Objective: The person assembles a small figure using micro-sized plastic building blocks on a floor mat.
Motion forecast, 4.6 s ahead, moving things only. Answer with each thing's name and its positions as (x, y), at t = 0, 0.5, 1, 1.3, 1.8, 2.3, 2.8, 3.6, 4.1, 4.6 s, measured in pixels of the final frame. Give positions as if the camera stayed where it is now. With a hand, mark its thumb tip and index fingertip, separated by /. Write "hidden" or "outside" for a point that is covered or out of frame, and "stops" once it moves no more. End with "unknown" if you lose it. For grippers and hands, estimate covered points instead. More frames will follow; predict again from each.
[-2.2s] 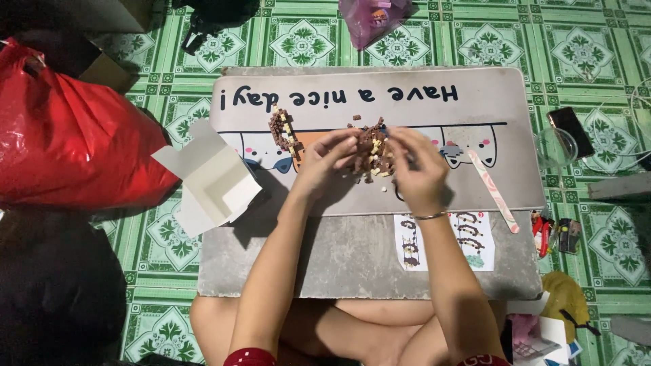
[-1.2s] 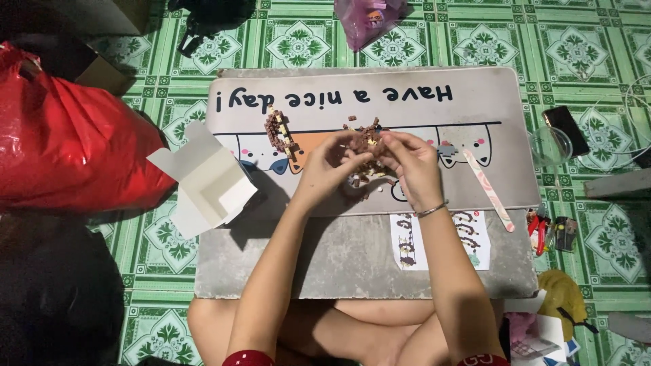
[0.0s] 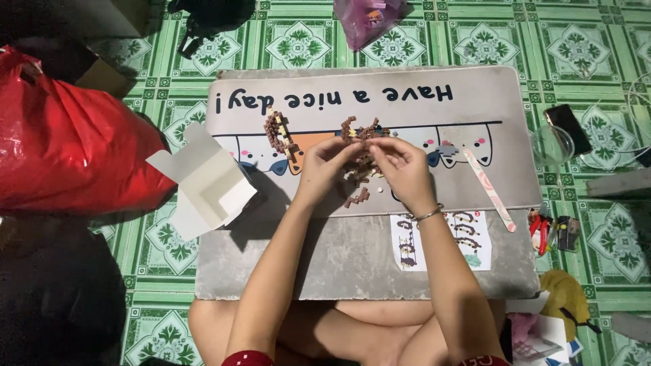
left hand: (367, 146)/(363, 145) (363, 145)/(354, 135) (365, 147)/(362, 143) (357, 144)/(355, 142) (361, 146)/(354, 137) (360, 145)/(358, 140) (359, 145)/(358, 139) (365, 143)/(363, 134) (366, 149)/(362, 138) (362, 147)/(359, 140)
right hand: (370, 150)/(370, 140) (380, 144)/(383, 129) (379, 140)/(378, 134) (370, 146)/(367, 142) (380, 143)/(381, 131) (371, 148)/(367, 141) (385, 141)/(383, 130) (379, 145)/(379, 125) (375, 146)/(374, 140) (372, 147)/(371, 142)

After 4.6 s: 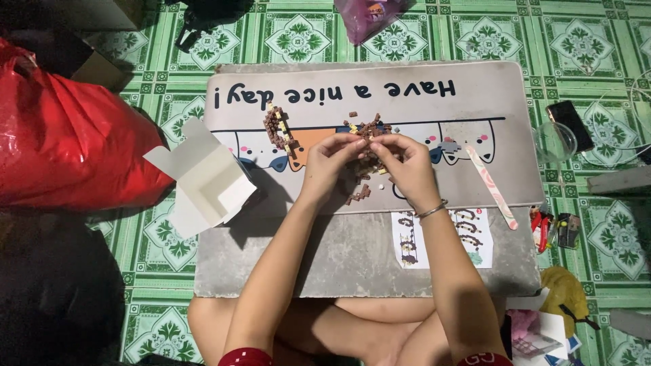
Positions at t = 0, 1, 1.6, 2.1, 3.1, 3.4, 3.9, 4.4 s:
small brown block sub-assembly: (359, 193) (367, 189) (363, 126) (360, 125) (370, 139) stops
left hand: (365, 145)/(361, 138) (369, 185)/(366, 169) (364, 142)/(359, 136) (361, 140)/(357, 135) (371, 150)/(364, 140) (371, 150)/(362, 144) (368, 148)/(363, 139) (368, 149)/(363, 135)
right hand: (375, 146)/(373, 140) (396, 134)/(387, 130) (377, 144)/(376, 136) (371, 148)/(374, 138) (377, 142)/(374, 135) (372, 144)/(376, 142) stops

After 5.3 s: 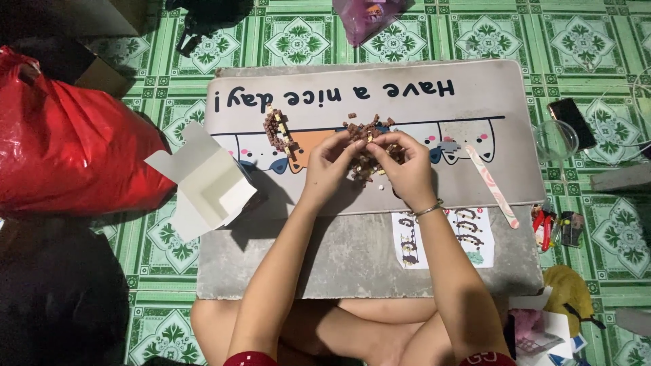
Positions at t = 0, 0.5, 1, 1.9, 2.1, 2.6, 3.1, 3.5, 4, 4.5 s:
left hand: (365, 145)/(360, 134) (367, 145)/(363, 138) (355, 140)/(355, 134) (357, 137)/(352, 133) (353, 135)/(347, 124) (353, 140)/(348, 127) (355, 139)/(353, 133) (358, 141)/(355, 138) (360, 142)/(356, 139) (361, 147)/(357, 132)
right hand: (368, 148)/(373, 145) (369, 149)/(369, 139) (367, 150)/(364, 131) (371, 143)/(370, 139) (379, 137)/(379, 121) (362, 145)/(359, 139) (362, 145)/(363, 134) (362, 148)/(364, 145) (362, 151)/(365, 147) (368, 149)/(361, 136)

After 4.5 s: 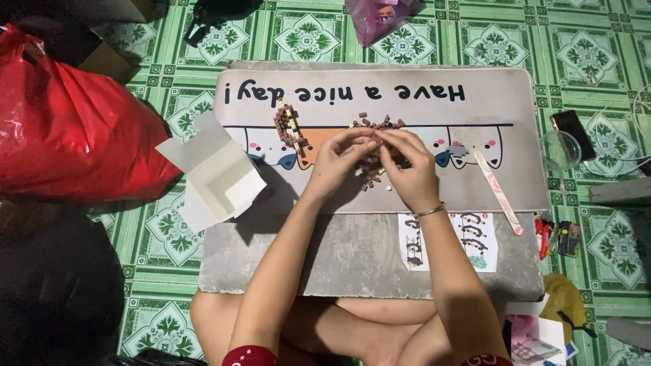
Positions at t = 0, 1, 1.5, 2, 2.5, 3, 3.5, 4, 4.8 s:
left hand: (375, 145)/(371, 130) (362, 137)/(362, 128) (367, 140)/(368, 131) (364, 145)/(365, 135) (377, 151)/(374, 141) (375, 152)/(372, 143) (373, 153)/(372, 143) (375, 151)/(375, 140) (379, 161)/(380, 145)
right hand: (383, 148)/(376, 134) (383, 149)/(376, 131) (357, 175)/(367, 142) (332, 194)/(353, 150) (378, 152)/(376, 140) (376, 155)/(378, 142) (376, 156)/(377, 146) (381, 151)/(380, 146) (387, 148)/(385, 140)

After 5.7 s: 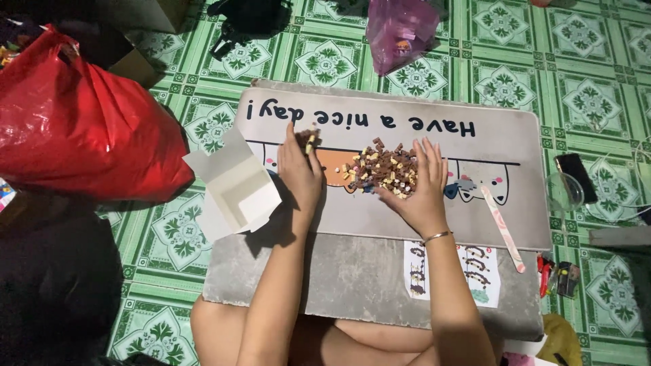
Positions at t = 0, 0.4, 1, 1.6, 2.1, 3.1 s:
brown and cream partly built block figure: (307, 144) (390, 164) (385, 167) (389, 176) (382, 180) (374, 183)
left hand: (311, 150)/(291, 125) (396, 181)/(388, 151) (393, 181)/(389, 151) (391, 196)/(391, 156) (387, 194)/(384, 166) (381, 172)/(381, 164)
right hand: (370, 192)/(414, 139) (387, 172)/(395, 157) (380, 187)/(388, 173) (379, 189)/(391, 166) (376, 196)/(382, 173) (368, 196)/(377, 166)

